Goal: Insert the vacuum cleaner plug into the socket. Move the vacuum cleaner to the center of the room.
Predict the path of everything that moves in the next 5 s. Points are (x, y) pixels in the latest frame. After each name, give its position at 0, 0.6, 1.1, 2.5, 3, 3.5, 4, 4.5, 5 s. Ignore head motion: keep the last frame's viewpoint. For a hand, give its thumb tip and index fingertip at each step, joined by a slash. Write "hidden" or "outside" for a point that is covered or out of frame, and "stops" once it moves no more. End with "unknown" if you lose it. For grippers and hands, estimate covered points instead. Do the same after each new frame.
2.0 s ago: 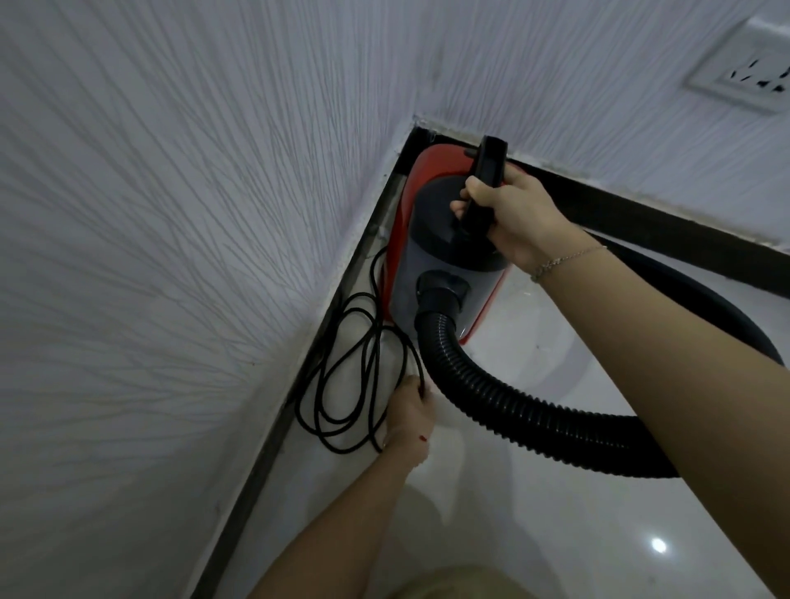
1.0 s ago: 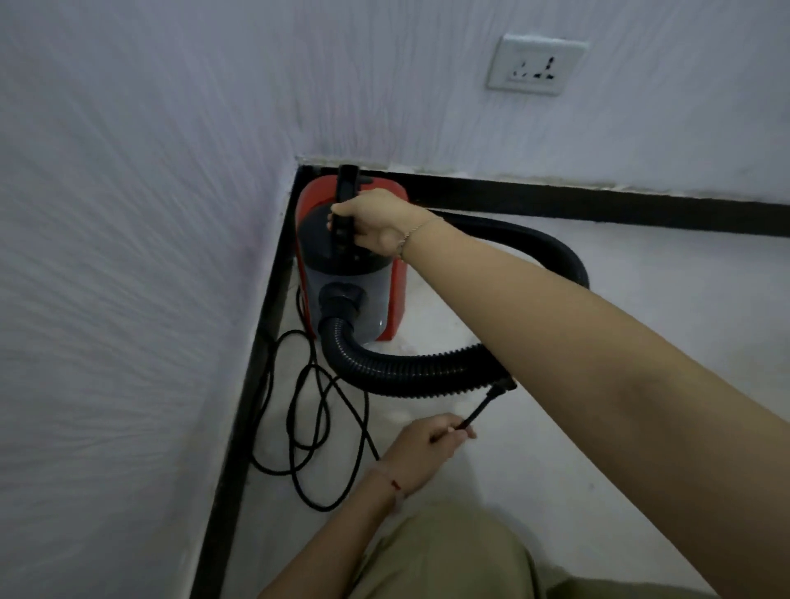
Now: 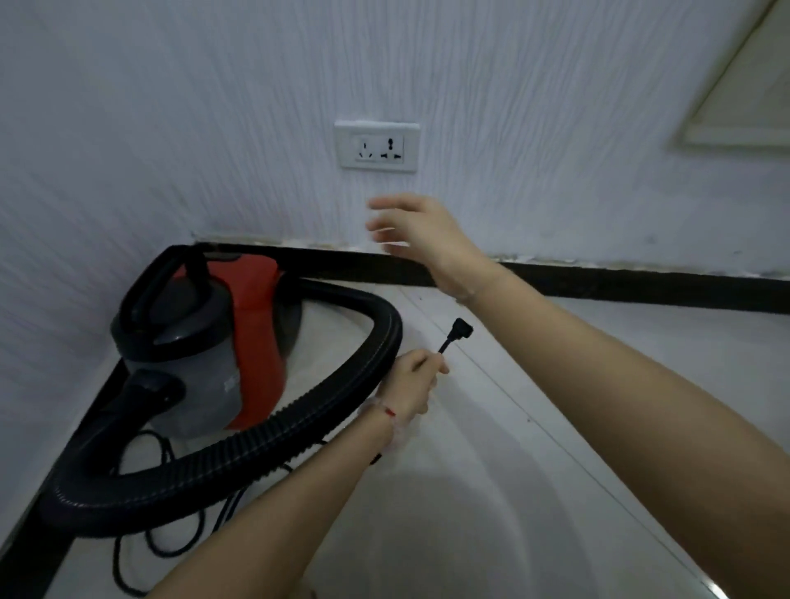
red and grey vacuum cleaner: (204, 340) (204, 340) (181, 324) (170, 290) (176, 268) (168, 270) (160, 272) (144, 271) hidden
black power plug with cord: (459, 330) (455, 228) (373, 199) (385, 160) (387, 157) (385, 150) stops
black ribbed vacuum hose: (302, 422) (302, 422) (302, 422) (302, 422) (302, 422) (302, 422) (302, 422) (366, 348) hidden
left hand: (435, 357)/(446, 377) (419, 264)/(420, 267) (185, 278)/(182, 244) (189, 259)/(188, 261) (182, 251)/(168, 250) (183, 250)/(169, 251) (182, 249)/(165, 243) (183, 272)/(175, 298) outside
right hand: (383, 218)/(368, 206) (441, 255)/(427, 253) (372, 221)/(363, 217) (387, 164)/(375, 169) (389, 163)/(376, 167) (385, 153)/(375, 158) (345, 310)/(364, 267) (342, 275)/(357, 245) unknown

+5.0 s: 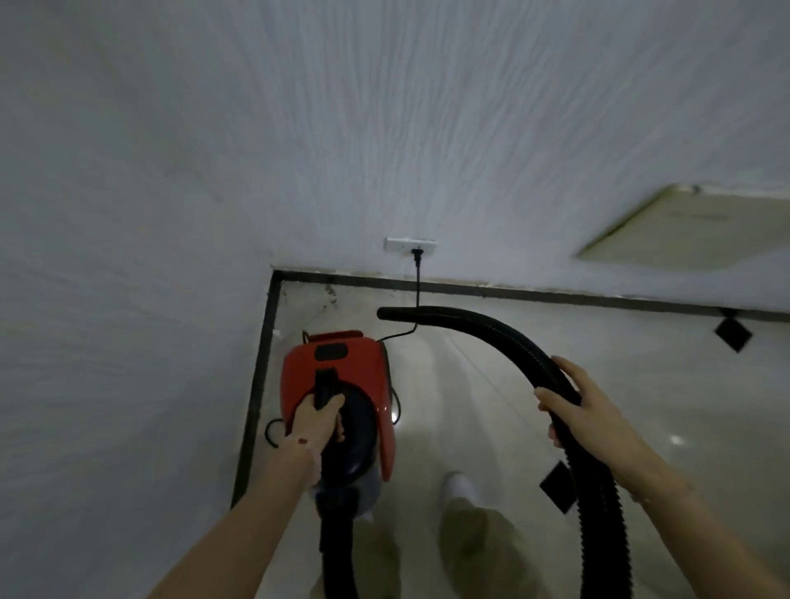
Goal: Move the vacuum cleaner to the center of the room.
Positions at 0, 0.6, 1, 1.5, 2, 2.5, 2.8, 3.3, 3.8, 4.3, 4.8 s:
red and grey vacuum cleaner: (342, 417) (539, 465) outside outside outside outside outside outside outside outside outside
black ribbed vacuum hose: (599, 506) outside outside outside outside outside outside outside outside outside outside
left hand: (342, 397)/(342, 407) (662, 486)/(657, 496) outside outside outside outside outside outside outside outside outside
right hand: (534, 389)/(544, 354) outside outside outside outside unknown

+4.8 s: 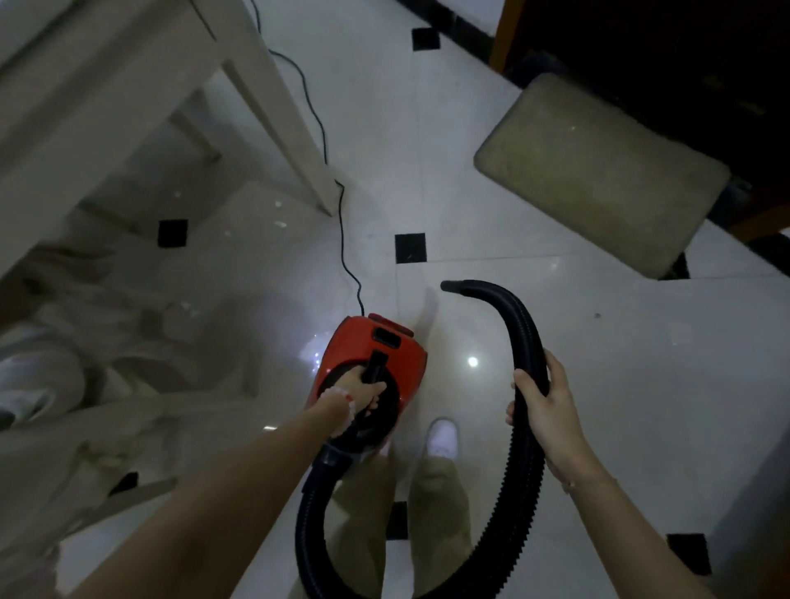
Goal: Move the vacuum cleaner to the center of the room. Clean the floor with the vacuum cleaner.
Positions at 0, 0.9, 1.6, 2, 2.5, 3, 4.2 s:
red and grey vacuum cleaner: (368, 383) (380, 338) stops
black ribbed vacuum hose: (521, 482) (442, 393) (445, 395) (442, 391) (390, 374) (293, 399) (315, 335)
left hand: (380, 385)/(378, 380) (375, 347)/(365, 336) (408, 337)/(404, 311) (409, 325)/(404, 312) (393, 325)/(385, 319) (276, 332)/(270, 333) (275, 289)/(269, 294)
right hand: (514, 368)/(528, 342) (443, 350)/(441, 359) (449, 355)/(442, 365) (444, 348)/(441, 355) (373, 364)/(376, 350) (264, 386)/(272, 384) (272, 304)/(284, 314)

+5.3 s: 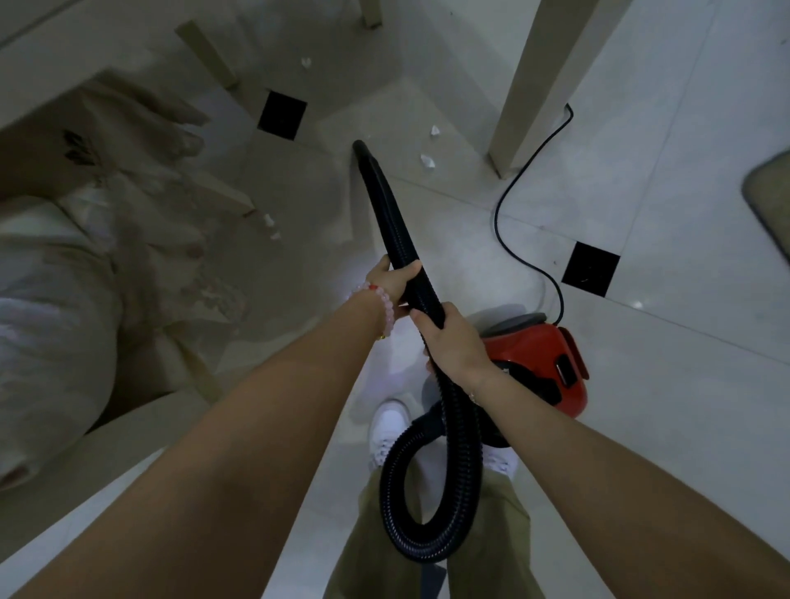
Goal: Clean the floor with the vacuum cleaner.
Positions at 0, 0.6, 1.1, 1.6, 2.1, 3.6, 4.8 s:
black ribbed vacuum hose: (457, 401) (456, 408) (472, 446) (470, 456) (474, 426) (487, 420) (444, 460)
small white paper scrap: (434, 131) (434, 131) (434, 131) (434, 131) (434, 131) (443, 132) (283, 226)
left hand: (423, 266)/(415, 258) (424, 276)/(411, 265) (475, 327)/(451, 302) (453, 324)/(426, 304) (468, 285)/(441, 267) (479, 280)/(458, 259) (382, 332)/(374, 344)
right hand: (413, 304)/(421, 317) (411, 314)/(421, 329) (451, 372)/(451, 382) (436, 370)/(438, 378) (451, 329)/(452, 343) (462, 320)/(462, 331) (388, 393)/(395, 397)

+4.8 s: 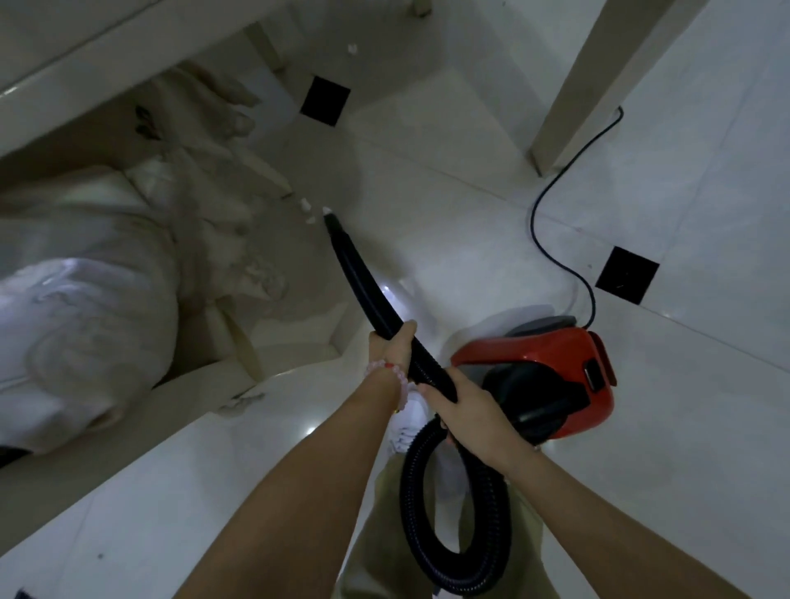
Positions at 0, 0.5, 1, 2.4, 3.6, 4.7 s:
black ribbed vacuum hose: (472, 451) (460, 475) (457, 480) (470, 484) (438, 461) (435, 490)
small white paper scrap: (327, 211) (399, 213) hidden hidden hidden hidden
left hand: (417, 322)/(406, 333) (415, 341)/(404, 344) (427, 341)/(415, 342) (414, 355)/(399, 363) (375, 346)/(362, 357) (389, 379)/(371, 387)
right hand: (422, 381)/(426, 386) (416, 415)/(419, 416) (419, 418)/(420, 415) (421, 417)/(424, 420) (381, 401)/(395, 412) (390, 445)/(400, 451)

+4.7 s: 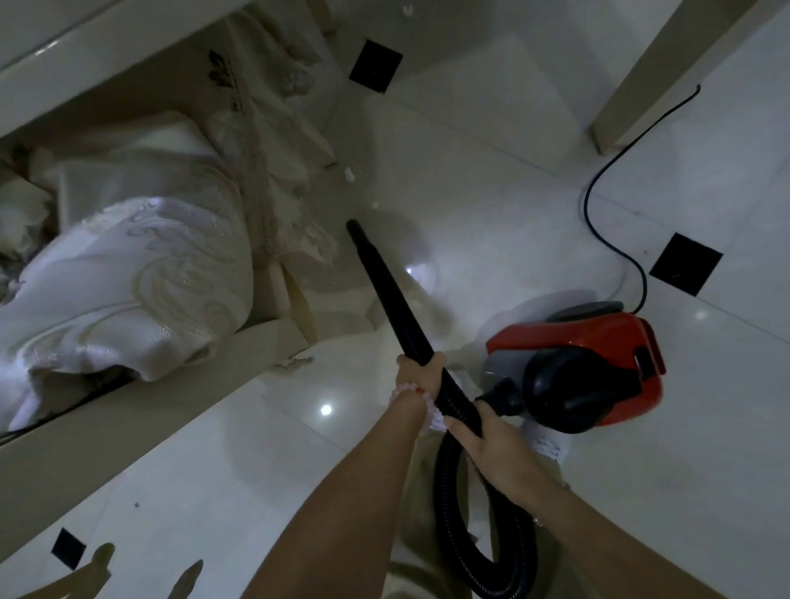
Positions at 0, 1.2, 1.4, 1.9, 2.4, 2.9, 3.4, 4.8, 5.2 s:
black ribbed vacuum hose: (488, 463) (501, 441) (491, 458) (499, 428) (481, 409) (468, 386) (471, 377) (485, 370) (503, 351)
left hand: (441, 351)/(419, 359) (460, 304)/(449, 299) (466, 331)/(437, 323) (459, 312)/(436, 298) (430, 291)/(410, 272) (414, 284)/(398, 279) (430, 274)/(414, 266) (448, 273)/(415, 252) (494, 272)/(457, 231)
right hand: (446, 414)/(454, 421) (458, 370)/(467, 379) (455, 396)/(461, 400) (475, 422)/(475, 418) (455, 391)/(456, 388) (437, 364)/(441, 365) (443, 358)/(447, 361) (455, 328)/(460, 339) (482, 309)/(483, 324)

